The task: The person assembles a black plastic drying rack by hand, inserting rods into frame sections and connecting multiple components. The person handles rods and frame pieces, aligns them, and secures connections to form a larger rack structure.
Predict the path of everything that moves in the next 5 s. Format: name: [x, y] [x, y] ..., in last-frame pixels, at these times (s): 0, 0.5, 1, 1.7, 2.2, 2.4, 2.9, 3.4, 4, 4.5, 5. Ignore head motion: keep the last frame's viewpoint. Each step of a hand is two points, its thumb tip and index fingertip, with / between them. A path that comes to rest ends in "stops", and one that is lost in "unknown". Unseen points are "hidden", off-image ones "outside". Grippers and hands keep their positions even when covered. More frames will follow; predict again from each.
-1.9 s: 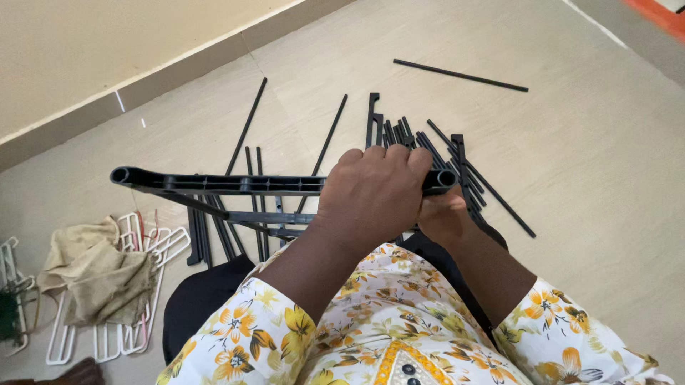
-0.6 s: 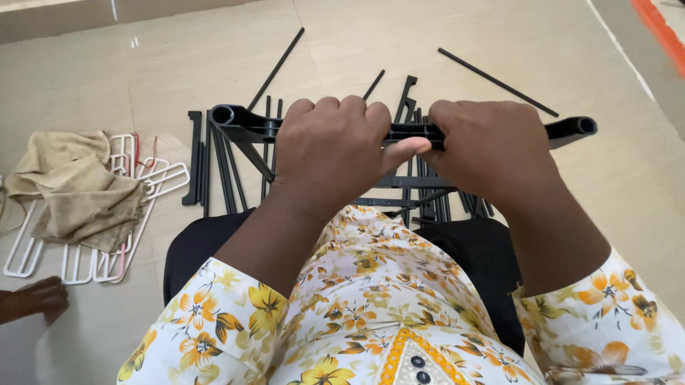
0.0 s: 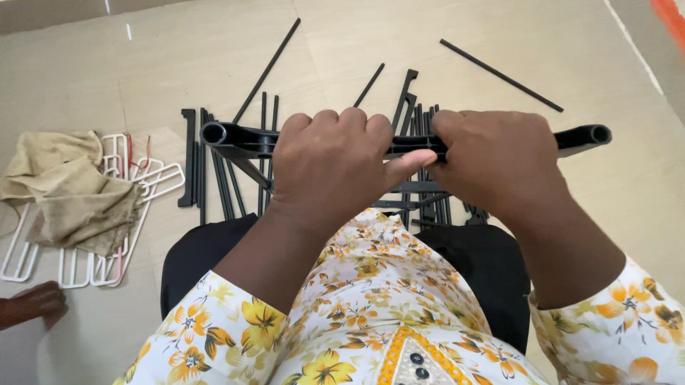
left hand: [430, 150]/[364, 146] [410, 166]/[368, 142] [386, 159]/[377, 127] [360, 153]/[362, 124] [357, 144]/[352, 134] [359, 143]/[361, 110] [358, 140]/[359, 92] [352, 139]/[342, 130] [340, 154]/[373, 130] [348, 150]/[351, 130] [352, 146]/[346, 137]
right hand: [436, 153]/[454, 145] [433, 139]/[439, 132] [437, 161]/[438, 124] [452, 159]/[451, 123] [448, 152]/[454, 126] [446, 148]/[458, 115] [445, 145]/[454, 110] [444, 146]/[458, 131] [447, 164]/[431, 131] [449, 169]/[462, 141] [447, 148]/[465, 152]

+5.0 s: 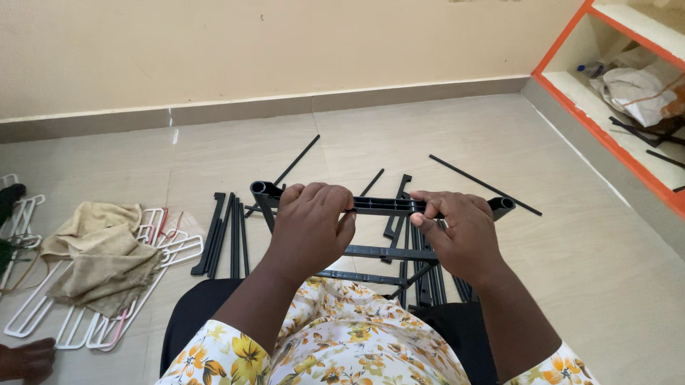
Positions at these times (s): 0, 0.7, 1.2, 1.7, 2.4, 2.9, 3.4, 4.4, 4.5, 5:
right hand: [414, 216]/[428, 220] [396, 221]/[411, 201] [413, 220]/[413, 200] [415, 219]/[417, 203] [414, 220]/[415, 204] [411, 222]/[414, 204] [392, 223]/[414, 206] [414, 220]/[414, 208] [414, 220]/[415, 207] [416, 226]/[417, 210]

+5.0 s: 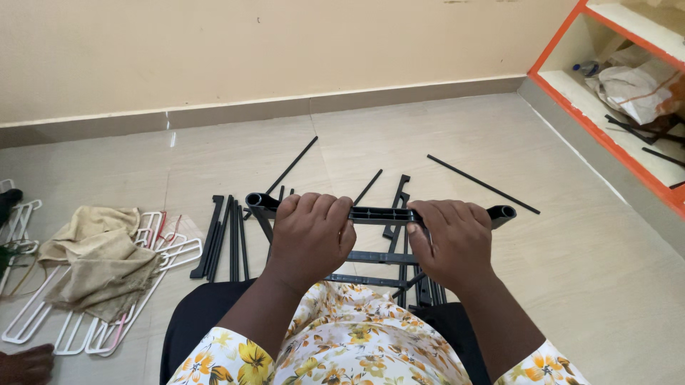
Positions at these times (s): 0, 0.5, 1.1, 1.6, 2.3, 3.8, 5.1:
black ladder-shaped rack frame: [379, 242] [375, 243] [377, 253] [395, 258] [536, 208] [415, 194] [428, 206]
left hand: [346, 218]/[345, 204] [345, 225]/[344, 210] [346, 235]/[348, 221] [365, 226]/[374, 210] [397, 308]/[405, 279] [400, 312]/[408, 284] [344, 278]/[348, 274]
right hand: [416, 226]/[417, 210] [474, 261]/[480, 235] [490, 278]/[478, 259] [521, 307]/[479, 271] [640, 293]/[603, 290] [527, 247]/[482, 224] [571, 248]/[533, 240]

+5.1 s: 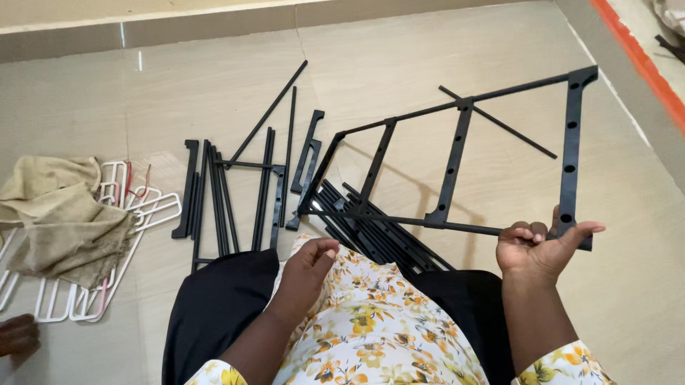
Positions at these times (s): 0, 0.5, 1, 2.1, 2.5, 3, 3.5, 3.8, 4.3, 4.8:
black ladder-shaped rack frame: [439, 166] [427, 143] [390, 154] [387, 146] stops
black plastic connector bar with holes: [369, 222] [369, 222] [369, 222] [365, 211] [362, 211] [333, 159] [310, 185] [317, 187] [311, 200] [315, 209]
black plastic connector bar with holes: hidden [360, 221] [360, 221] [361, 219] [355, 217] [327, 181] [300, 196] [307, 200] [300, 211] [303, 217]
short black rod: hidden hidden hidden hidden hidden [399, 220] [399, 220] [399, 220] [395, 234] [387, 212]
left hand: [334, 253]/[339, 246] [335, 266]/[337, 259] [317, 280]/[319, 275] [315, 292]/[314, 291] [315, 287]/[313, 286] [344, 247]/[326, 226] [329, 239]/[320, 231] [329, 244]/[320, 240] [320, 257]/[312, 256] [320, 263]/[312, 261]
right hand: [610, 231]/[559, 210] [506, 210]/[491, 215] [440, 234]/[427, 238] [368, 242]/[375, 232] [367, 245]/[372, 235] [326, 212]/[329, 204] [367, 320]/[365, 301] [352, 301]/[349, 302] [402, 275]/[402, 272] [396, 261]/[394, 253]

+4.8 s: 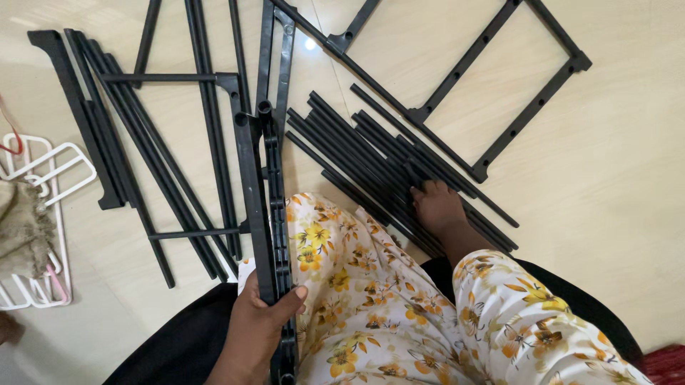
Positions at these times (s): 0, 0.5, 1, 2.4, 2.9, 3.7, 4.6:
black plastic connector bar with holes: [278, 246] [276, 238] [281, 240] [285, 221] [221, 254] hidden hidden
black plastic connector bar with holes: [260, 246] [259, 233] [266, 231] [221, 241] hidden hidden hidden
bundle of short black rods: [430, 169] [421, 158] [419, 154] [375, 164] hidden hidden hidden
short black rod: [415, 180] [431, 154] [418, 147] [350, 154] hidden hidden hidden
left hand: [305, 288]/[295, 270] [302, 292]/[290, 273] [303, 291]/[293, 279] [312, 285]/[300, 262] outside/[256, 347] unknown
right hand: [417, 205]/[415, 190] [429, 179]/[441, 159] [417, 169]/[426, 152] [362, 145]/[366, 141] outside/[369, 301] outside unknown

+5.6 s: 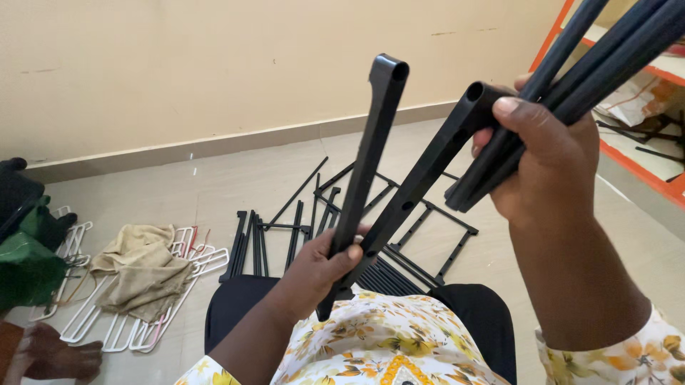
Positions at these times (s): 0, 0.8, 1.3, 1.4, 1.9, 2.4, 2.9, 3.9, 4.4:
black plastic connector bar with holes: [405, 201] [392, 191] [331, 202] [335, 202] [353, 212] [340, 196] [299, 196] [314, 166] [399, 205]
black plastic connector bar with holes: [362, 176] [382, 197] [313, 204] [317, 204] [336, 210] [319, 194] [274, 180] [283, 171] [382, 222]
bundle of short black rods: [562, 96] [455, 271] [468, 342] [468, 347] [454, 354] [436, 300] [539, 207] [515, 219] [440, 161]
short black rod: [530, 91] [411, 260] [416, 324] [414, 329] [411, 346] [426, 340] [421, 287] [395, 276] [414, 287]
left hand: [360, 247]/[367, 233] [385, 270]/[385, 256] [333, 231]/[335, 236] [335, 231]/[338, 237] [352, 244]/[351, 245] [348, 243]/[340, 242] [315, 219]/[309, 228] [318, 233]/[319, 218] [376, 276]/[376, 264]
right hand: [505, 108]/[521, 86] [412, 302]/[407, 271] [471, 364]/[451, 326] [474, 370]/[446, 330] [466, 380]/[441, 349] [445, 344]/[437, 322] [488, 222]/[500, 215] [470, 228]/[485, 233] [404, 181]/[394, 173]

